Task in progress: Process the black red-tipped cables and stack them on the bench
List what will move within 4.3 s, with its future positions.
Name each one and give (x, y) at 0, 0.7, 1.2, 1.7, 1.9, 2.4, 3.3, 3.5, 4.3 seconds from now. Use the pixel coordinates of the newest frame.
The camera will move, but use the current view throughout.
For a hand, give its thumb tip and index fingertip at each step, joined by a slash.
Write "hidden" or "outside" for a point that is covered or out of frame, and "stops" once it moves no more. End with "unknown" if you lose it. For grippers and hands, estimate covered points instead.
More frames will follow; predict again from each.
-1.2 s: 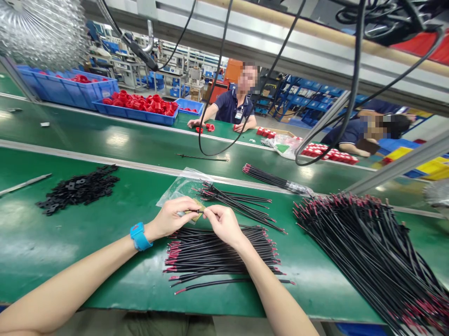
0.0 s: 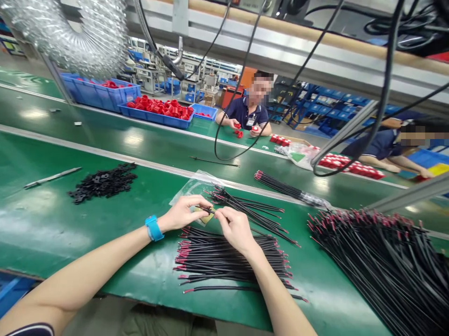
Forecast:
black red-tipped cable: (237, 225) (240, 227) (254, 215) (261, 215) (261, 215) hidden hidden hidden hidden
black red-tipped cable: hidden hidden hidden hidden hidden (235, 236) (250, 228) (252, 229) (246, 224)
small black plastic clip: (210, 210) (211, 213) (222, 198) hidden hidden hidden hidden hidden hidden
left hand: (209, 214)/(213, 209) (211, 216)/(215, 212) (191, 190)/(192, 179) (143, 176)/(140, 178) (142, 176)/(140, 177) (166, 179)/(167, 177) (162, 181)/(162, 183) (162, 181)/(162, 183) (204, 202)/(209, 198)
right hand: (219, 213)/(215, 219) (217, 217)/(215, 219) (233, 207)/(229, 200) (235, 200)/(233, 201) (232, 201)/(231, 199) (206, 237)/(209, 231) (222, 216)/(217, 214) (218, 221)/(218, 225) (223, 211)/(219, 211)

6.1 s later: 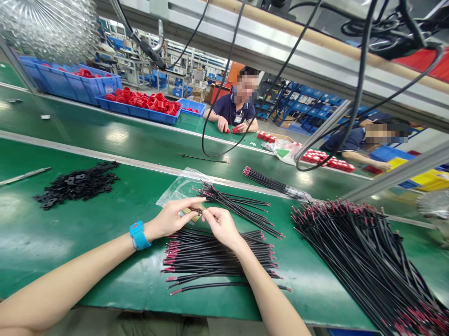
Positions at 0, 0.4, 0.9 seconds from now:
left hand: (197, 214)/(206, 200) (196, 211)/(202, 190) (197, 215)/(203, 193)
right hand: (203, 211)/(203, 223) (204, 211)/(201, 212) (203, 212)/(202, 220)

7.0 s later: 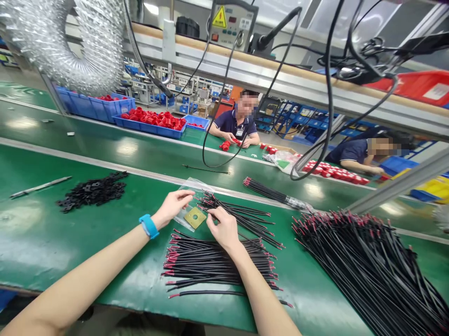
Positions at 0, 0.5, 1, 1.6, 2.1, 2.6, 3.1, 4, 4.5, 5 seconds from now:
black red-tipped cable: (238, 231) (235, 232) (235, 230) (236, 231) (233, 234) (234, 230) (236, 232) (236, 232) (241, 219) (231, 227)
small black plastic clip: (191, 195) (194, 206) (194, 208) (196, 210) (200, 216) (199, 213) (200, 217) (200, 216) (199, 214) (199, 212)
left hand: (193, 198)/(194, 195) (196, 209)/(200, 199) (195, 210)/(202, 200) (197, 211)/(199, 199) (198, 217)/(204, 204) (197, 214)/(199, 195) (198, 220)/(204, 200) (198, 220)/(203, 200) (198, 221)/(206, 215) (201, 216)/(201, 208)
right hand: (211, 215)/(207, 214) (209, 216)/(206, 215) (207, 217)/(204, 212) (207, 217)/(204, 213) (205, 218)/(202, 226) (203, 216)/(200, 217) (205, 220)/(201, 225) (205, 218)/(203, 223) (218, 208)/(217, 208) (204, 216)/(200, 213)

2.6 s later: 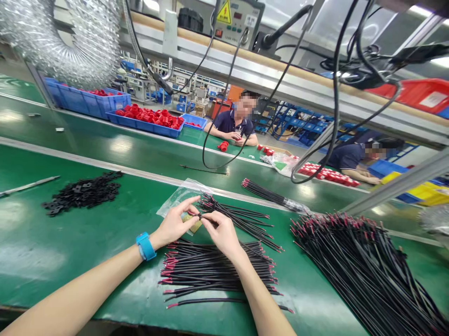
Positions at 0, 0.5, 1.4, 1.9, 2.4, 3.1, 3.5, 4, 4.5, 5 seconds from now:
black red-tipped cable: (235, 234) (237, 236) (237, 236) (241, 222) (232, 231) (233, 235) (233, 234) (236, 226) (241, 214) hidden
left hand: (197, 217)/(199, 197) (198, 223)/(204, 202) (198, 223)/(203, 203) (198, 224)/(206, 218) (201, 219)/(201, 210) (201, 222)/(203, 217) (199, 219)/(202, 214) (198, 216)/(197, 201) (193, 208)/(194, 203) (191, 207)/(192, 205)
right hand: (203, 219)/(200, 220) (205, 223)/(201, 228) (205, 221)/(202, 226) (217, 210)/(216, 210) (204, 219)/(200, 216) (204, 219)/(200, 223) (203, 218)/(199, 219) (209, 214)/(206, 210) (217, 201)/(215, 199) (213, 213)/(218, 199)

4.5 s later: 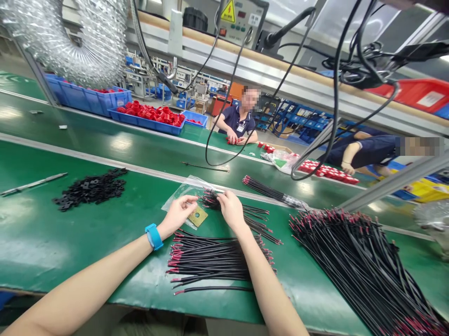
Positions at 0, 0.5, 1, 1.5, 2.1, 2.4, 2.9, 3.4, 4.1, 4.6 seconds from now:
black red-tipped cable: hidden hidden hidden hidden hidden hidden (225, 235) (232, 229) (240, 228) (242, 227)
left hand: (198, 204)/(198, 200) (196, 204)/(197, 202) (191, 198)/(192, 197) (130, 182)/(127, 181) (141, 182)/(141, 182) (140, 184)/(139, 185) (159, 184)/(160, 181) (162, 186)/(163, 184) (163, 186)/(164, 184) (193, 199)/(195, 196)
right hand: (220, 198)/(218, 196) (216, 210)/(221, 196) (227, 206)/(226, 203) (225, 209)/(226, 198) (220, 209)/(226, 198) (222, 208)/(229, 197) (206, 233)/(209, 228) (210, 222)/(206, 223) (212, 216)/(208, 216) (212, 211)/(210, 214)

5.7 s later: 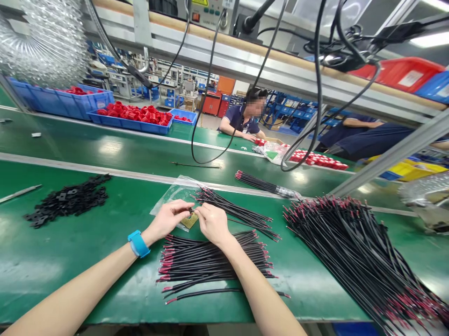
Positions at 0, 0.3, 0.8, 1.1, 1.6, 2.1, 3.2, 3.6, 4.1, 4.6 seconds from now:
black red-tipped cable: (229, 221) (230, 227) (229, 225) (228, 223) (227, 224) (227, 224) (232, 224) (237, 212) (236, 216) hidden
small black plastic clip: (192, 209) (192, 213) (190, 208) (191, 209) (190, 211) (190, 209) (192, 210) (203, 195) hidden hidden
left hand: (190, 213)/(195, 205) (189, 215)/(190, 190) (189, 209)/(184, 187) (189, 212)/(185, 187) (189, 214)/(189, 188) (187, 212)/(188, 188) (189, 213)/(191, 191) (183, 204)/(185, 184) (109, 188)/(107, 190) (134, 190)/(137, 185)
right hand: (197, 211)/(197, 216) (196, 212)/(196, 222) (195, 210)/(192, 209) (196, 209)/(194, 213) (196, 211)/(194, 219) (195, 210)/(192, 214) (196, 213)/(194, 217) (208, 201)/(206, 199) (203, 211)/(205, 208) (190, 247)/(193, 243)

